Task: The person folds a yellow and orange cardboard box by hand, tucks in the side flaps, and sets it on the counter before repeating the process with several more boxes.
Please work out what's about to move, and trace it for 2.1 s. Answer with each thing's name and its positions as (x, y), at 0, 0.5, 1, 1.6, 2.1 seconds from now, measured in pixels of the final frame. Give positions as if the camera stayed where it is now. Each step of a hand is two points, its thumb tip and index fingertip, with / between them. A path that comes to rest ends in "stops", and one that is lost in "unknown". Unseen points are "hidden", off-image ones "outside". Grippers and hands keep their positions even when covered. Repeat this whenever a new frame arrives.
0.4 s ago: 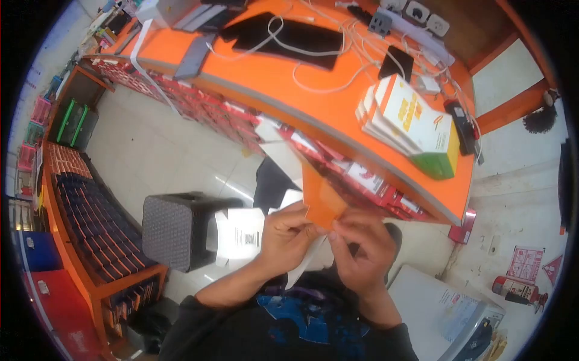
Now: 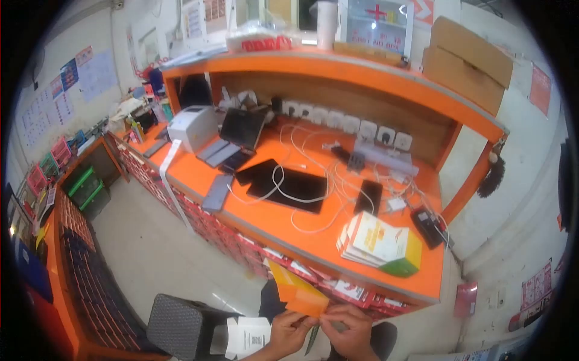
yellow and orange cardboard box: (299, 292) (294, 303) (273, 297) (205, 294) (178, 285)
left hand: (314, 319)/(313, 314) (308, 317)/(311, 311) (292, 301)/(291, 293) (205, 315)/(189, 288) (172, 295)/(174, 299)
right hand: (322, 320)/(325, 313) (312, 326)/(322, 315) (303, 311)/(304, 303) (240, 314)/(244, 307) (270, 329)/(270, 307)

